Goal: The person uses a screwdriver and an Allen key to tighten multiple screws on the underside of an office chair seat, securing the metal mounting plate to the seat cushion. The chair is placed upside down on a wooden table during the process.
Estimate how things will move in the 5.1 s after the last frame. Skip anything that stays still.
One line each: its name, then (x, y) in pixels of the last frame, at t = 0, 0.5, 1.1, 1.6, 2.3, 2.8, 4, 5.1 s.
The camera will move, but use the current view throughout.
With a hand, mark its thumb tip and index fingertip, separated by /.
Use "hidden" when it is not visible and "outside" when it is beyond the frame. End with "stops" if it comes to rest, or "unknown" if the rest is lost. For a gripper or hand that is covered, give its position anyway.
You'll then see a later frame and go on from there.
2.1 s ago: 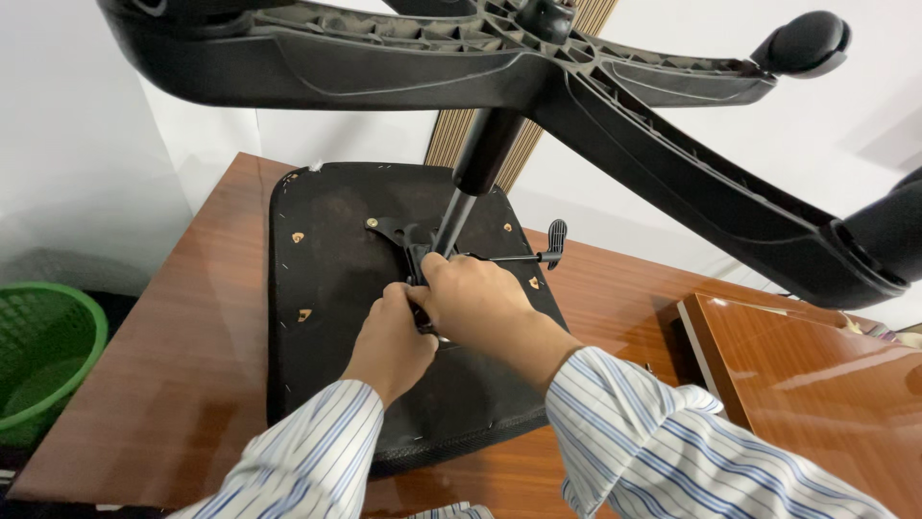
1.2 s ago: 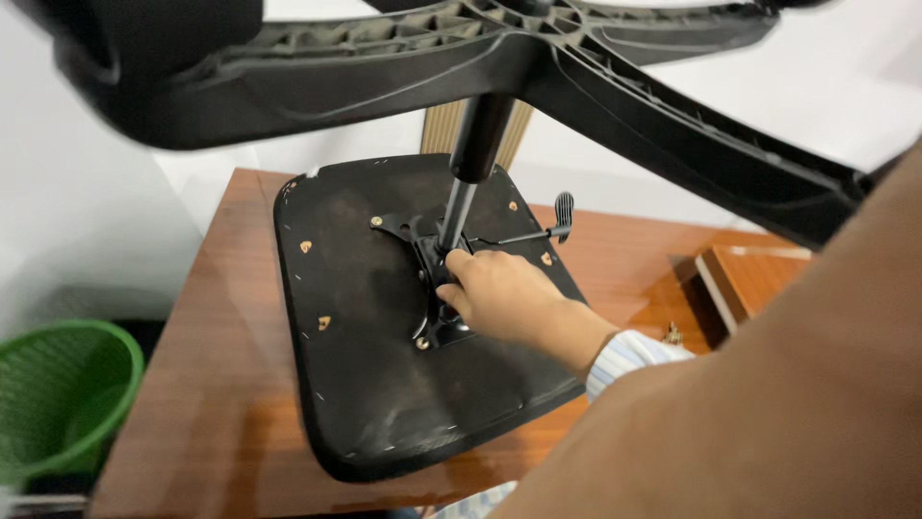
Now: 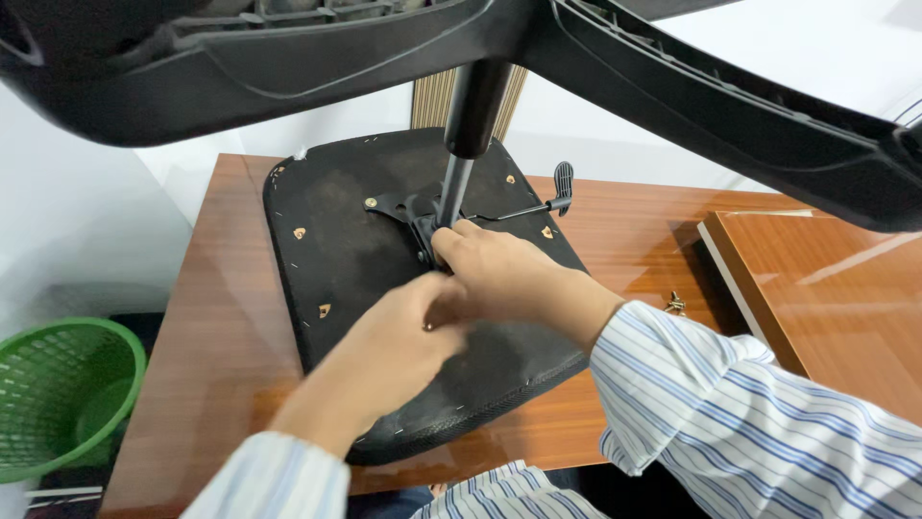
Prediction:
red-handled screwdriver: hidden (439, 286) (435, 291) hidden hidden (427, 303) (487, 326) (562, 273)
left hand: (457, 337)/(464, 312) (452, 321)/(428, 306) (444, 316)/(425, 304) (404, 380)/(397, 328) (405, 380)/(400, 327) (406, 379)/(400, 327) (387, 382)/(399, 321) (484, 335)/(475, 302)
right hand: (431, 317)/(450, 265) (439, 305)/(442, 277) (437, 310)/(432, 276) (438, 294)/(451, 274) (425, 303)/(439, 290) (456, 309)/(433, 287) (502, 319)/(513, 322) (580, 272)/(582, 261)

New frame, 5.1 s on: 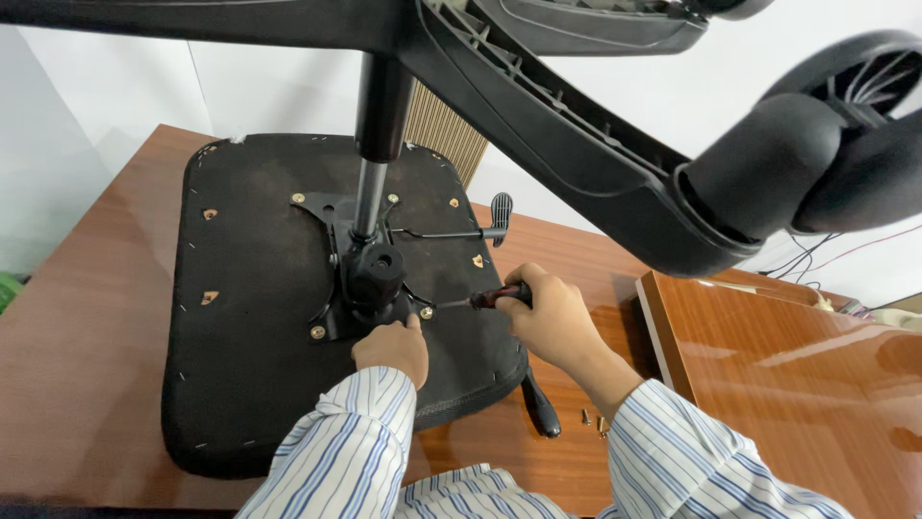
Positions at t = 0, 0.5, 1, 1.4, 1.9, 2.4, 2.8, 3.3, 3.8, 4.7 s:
red-handled screwdriver: (486, 300) (482, 298) (477, 281) (473, 281) (458, 279) (455, 270) (463, 275) (460, 277) (483, 270) (474, 272)
left hand: (404, 353)/(406, 317) (403, 348)/(406, 315) (403, 354)/(405, 315) (402, 357)/(408, 314) (401, 357)/(407, 319) (402, 362)/(410, 323) (402, 367)/(410, 323) (413, 351)/(409, 348) (478, 295)/(465, 283) (468, 291)/(462, 280)
right hand: (503, 301)/(510, 291) (502, 301)/(508, 291) (494, 289)/(483, 265) (481, 267)/(494, 266) (468, 283)/(463, 263) (467, 269)/(459, 243) (475, 259)/(493, 252) (470, 273)/(477, 248) (478, 274)/(497, 259) (495, 274)/(480, 254)

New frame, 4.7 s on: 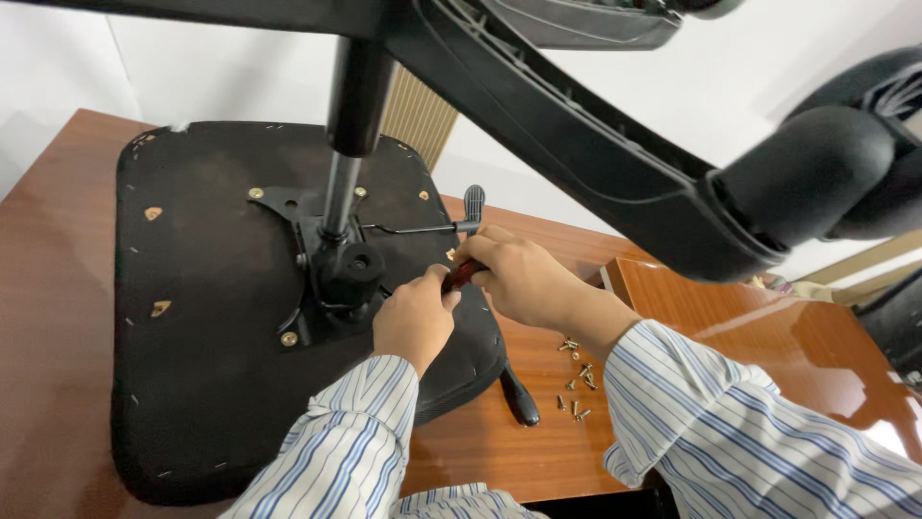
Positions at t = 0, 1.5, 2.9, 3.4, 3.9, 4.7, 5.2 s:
left hand: (450, 296)/(443, 285) (398, 350)/(408, 311) (398, 342)/(403, 307) (400, 346)/(408, 308) (397, 360)/(408, 315) (392, 364)/(402, 312) (394, 361)/(400, 307)
right hand: (480, 279)/(462, 259) (465, 284)/(456, 265) (470, 273)/(470, 252) (463, 272)/(455, 252) (457, 288)/(459, 257) (458, 285)/(450, 262) (458, 277)/(474, 262)

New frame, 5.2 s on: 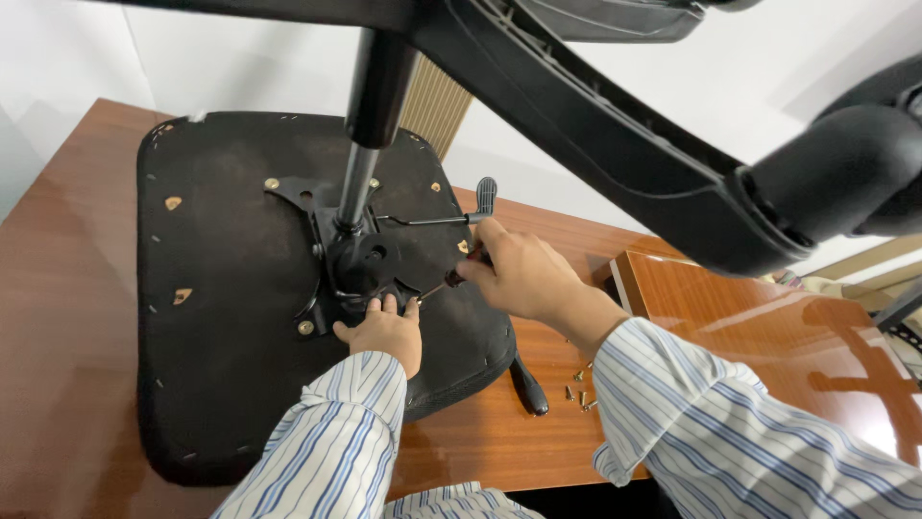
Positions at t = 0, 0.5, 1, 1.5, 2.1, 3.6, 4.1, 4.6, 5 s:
left hand: (401, 353)/(406, 300) (398, 357)/(412, 298) (398, 352)/(409, 301) (399, 351)/(409, 301) (402, 352)/(408, 301) (397, 330)/(406, 296) stops

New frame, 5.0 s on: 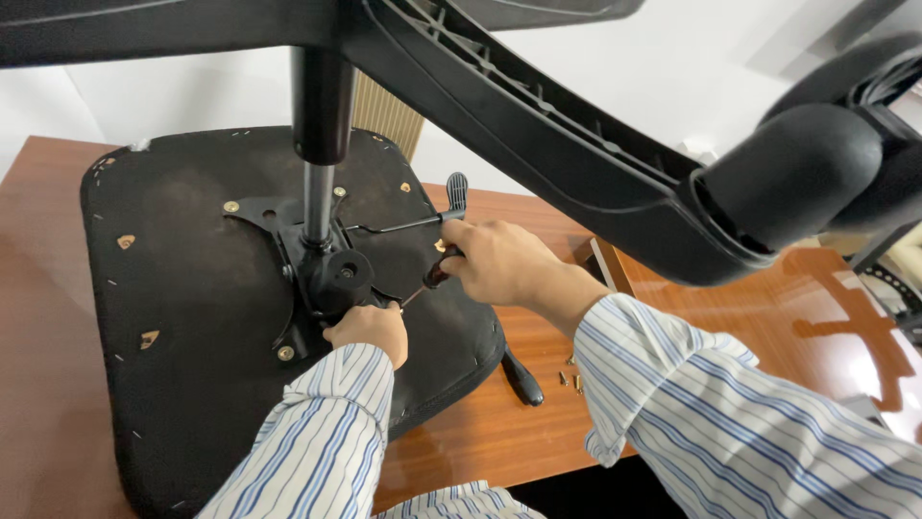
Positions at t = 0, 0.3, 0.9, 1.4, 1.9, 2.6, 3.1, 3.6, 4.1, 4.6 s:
right hand: (454, 268)/(457, 254) (446, 270)/(440, 248) (460, 274)/(460, 242) (453, 267)/(448, 239) (435, 255)/(438, 232) (453, 271)/(465, 254) (453, 264)/(471, 256) (455, 259)/(470, 259) (449, 255)/(475, 255) (471, 250)/(483, 256)

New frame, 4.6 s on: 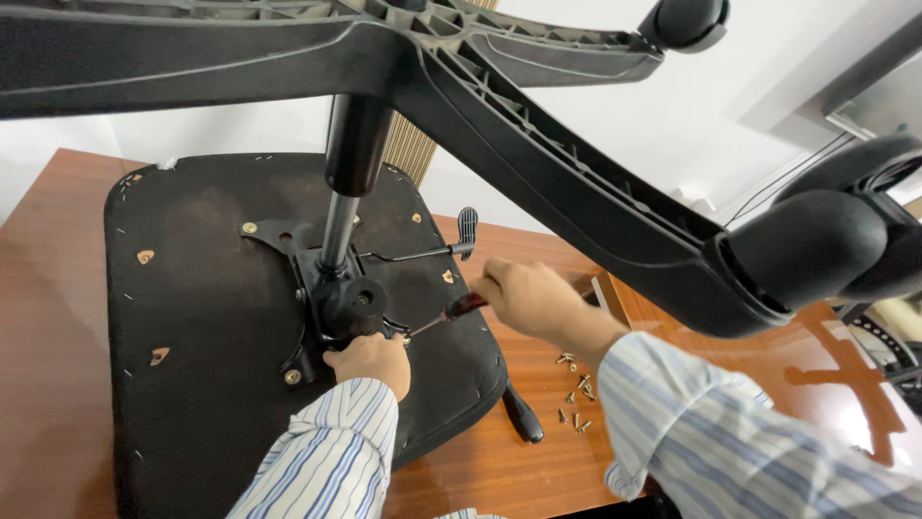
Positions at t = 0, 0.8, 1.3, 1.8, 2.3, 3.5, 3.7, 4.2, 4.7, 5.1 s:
left hand: (390, 357)/(392, 351) (389, 375)/(403, 339) (388, 375)/(406, 340) (383, 374)/(399, 350) (395, 366)/(402, 346) (404, 360)/(395, 354) (402, 376)/(398, 348) (395, 376)/(400, 342) (396, 361)/(395, 350) (397, 358)/(399, 350)
right hand: (482, 286)/(493, 292) (471, 308)/(457, 283) (470, 300)/(457, 276) (459, 300)/(459, 280) (453, 296)/(469, 286) (467, 316)/(465, 300) (461, 317)/(464, 297) (460, 310)/(470, 299) (463, 301)/(461, 280) (464, 306)/(468, 280)

